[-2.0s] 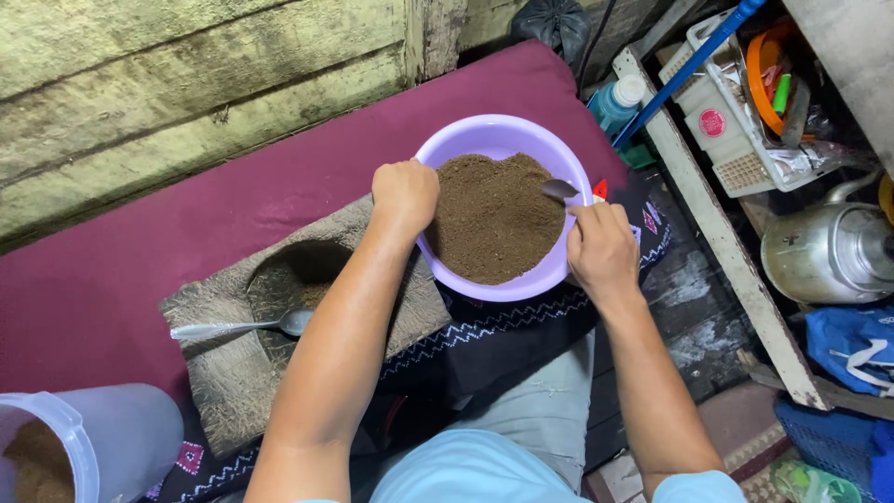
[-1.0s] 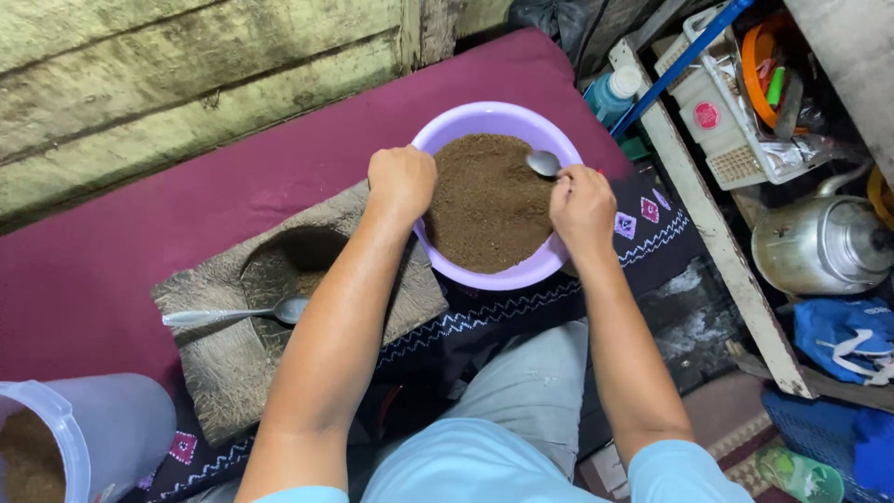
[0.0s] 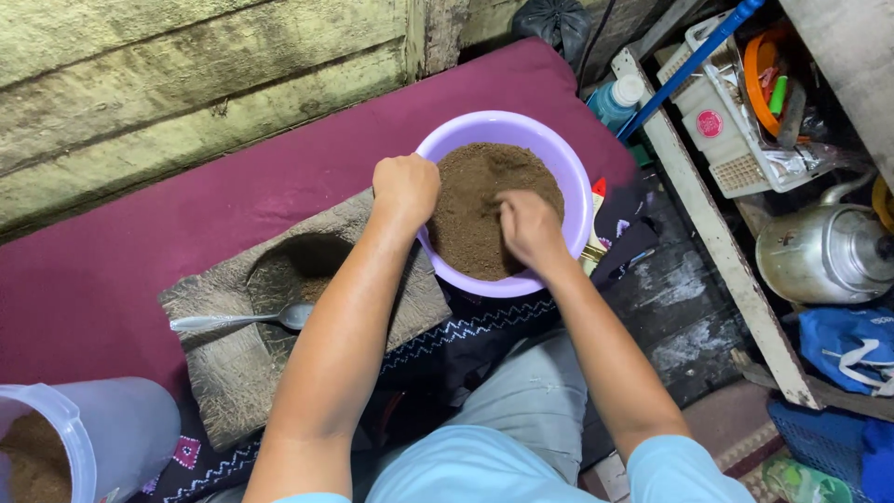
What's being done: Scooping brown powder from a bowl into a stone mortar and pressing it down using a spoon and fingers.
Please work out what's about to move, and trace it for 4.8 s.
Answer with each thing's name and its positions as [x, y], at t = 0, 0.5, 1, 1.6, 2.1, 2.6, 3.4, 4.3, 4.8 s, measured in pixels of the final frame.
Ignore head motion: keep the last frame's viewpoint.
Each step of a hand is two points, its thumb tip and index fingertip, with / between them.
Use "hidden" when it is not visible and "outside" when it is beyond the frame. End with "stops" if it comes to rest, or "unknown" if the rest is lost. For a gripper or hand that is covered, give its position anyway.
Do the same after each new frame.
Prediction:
metal spoon: [497, 204] [562, 206] [545, 173] [531, 212] [515, 244] [473, 255] [529, 208] [486, 191] [534, 173]
right hand: [505, 204]/[496, 198] [569, 227]/[566, 212] [555, 187]/[547, 173] [548, 229]/[538, 219] [519, 227]/[513, 239] [487, 234]/[480, 244] [542, 196]/[533, 204] [486, 189]/[475, 179] [539, 189]/[533, 177]

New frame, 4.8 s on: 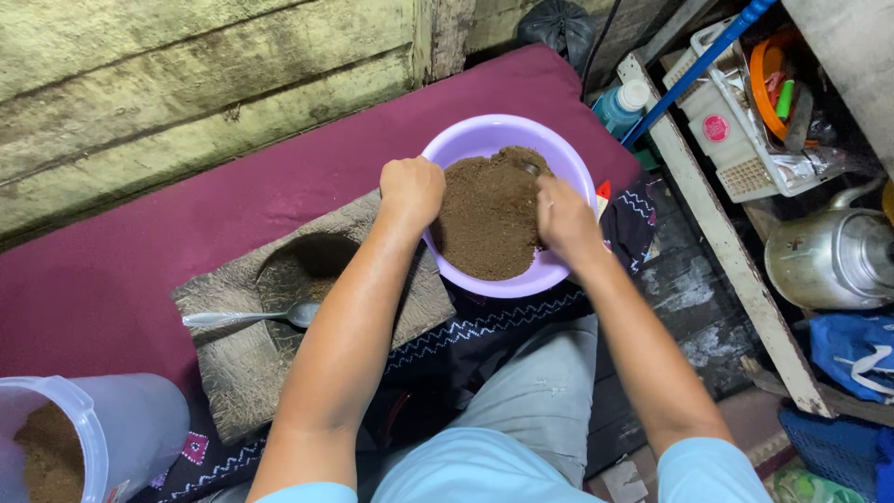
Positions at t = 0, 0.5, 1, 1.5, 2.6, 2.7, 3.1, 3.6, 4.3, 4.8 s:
metal spoon: [536, 175] [562, 186] [496, 244] [538, 202] [521, 263] [520, 263] [519, 262] [495, 250] [326, 302] [322, 351]
metal spoon with patterned handle: [257, 317] [257, 317] [257, 317] [257, 317] [257, 317] [257, 317] [251, 318] [275, 311] [297, 341] [301, 336]
left hand: [426, 182]/[426, 189] [425, 180]/[425, 187] [426, 177]/[426, 184] [427, 181]/[428, 189] [346, 392]/[363, 358] [348, 394]/[358, 364] [201, 366]/[153, 343] [241, 322]/[238, 316] [251, 376]/[259, 368] [263, 365]/[269, 349]
right hand: [542, 190]/[536, 178] [567, 204]/[568, 192] [513, 257]/[501, 245] [548, 221]/[538, 207] [538, 272]/[525, 264] [537, 273]/[525, 265] [538, 273]/[523, 267] [527, 273]/[513, 260] [350, 319]/[333, 305] [331, 381]/[331, 359]

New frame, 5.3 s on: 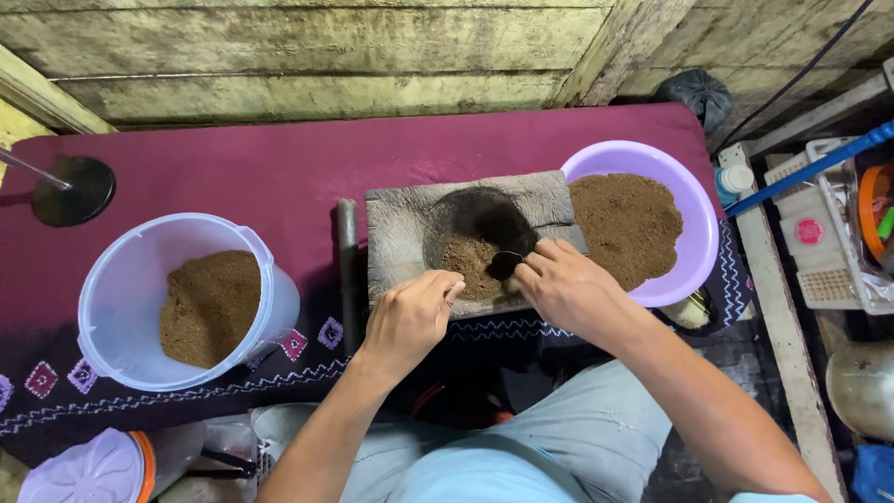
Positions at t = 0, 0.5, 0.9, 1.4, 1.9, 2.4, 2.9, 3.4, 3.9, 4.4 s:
metal spoon: [518, 261] [507, 241] [513, 258] [516, 263] [511, 276] [509, 285] [509, 287] [520, 266] [615, 232] [683, 205]
metal spoon with patterned handle: [460, 286] [462, 283] [454, 278] [460, 284] [466, 285] [456, 287] [444, 270] [420, 244] [423, 226] [442, 230]
left hand: [459, 287]/[461, 288] [467, 283]/[473, 275] [456, 279]/[458, 276] [460, 286]/[463, 290] [460, 287]/[462, 291] [443, 288]/[457, 288] [450, 258]/[453, 266] [431, 224]/[436, 226] [497, 247]/[512, 235] [595, 270]/[590, 260]
right hand: [518, 288]/[531, 280] [511, 251]/[518, 247] [521, 271]/[535, 275] [532, 264]/[532, 265] [537, 275]/[550, 288] [527, 283]/[533, 288] [531, 278]/[541, 287] [546, 260]/[545, 267] [657, 226]/[640, 221] [712, 219]/[704, 214]

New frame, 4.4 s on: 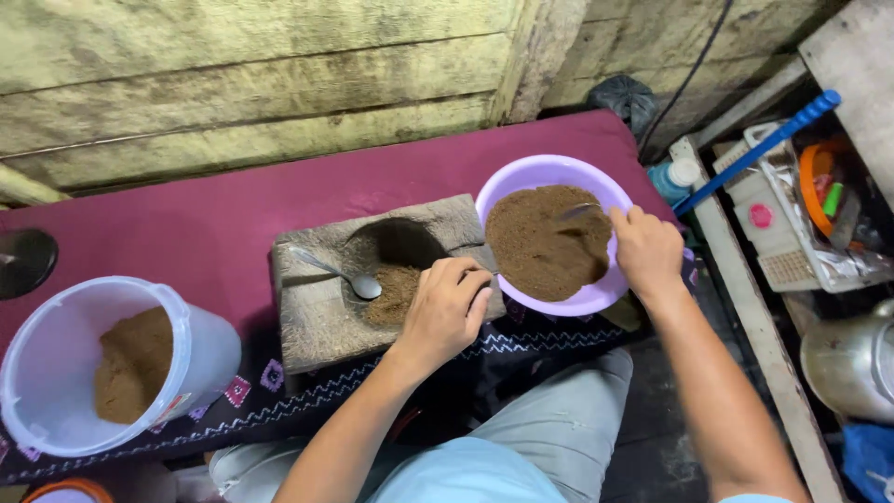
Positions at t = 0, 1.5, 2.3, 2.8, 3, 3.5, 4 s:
metal spoon: [598, 211] [603, 246] stops
metal spoon with patterned handle: [337, 271] [432, 273] hidden hidden hidden [421, 252] [416, 241]
left hand: [492, 292]/[489, 282] [359, 190]/[355, 198] [379, 199]/[376, 212] [386, 196]/[378, 212] [386, 196]/[377, 212] [380, 195]/[374, 213] [379, 195]/[372, 213]
right hand: [622, 223]/[616, 219] [452, 280]/[451, 283] [406, 256]/[412, 257] [382, 264]/[400, 268] [379, 274]/[403, 274] [402, 312]/[417, 310] [389, 278]/[392, 269]

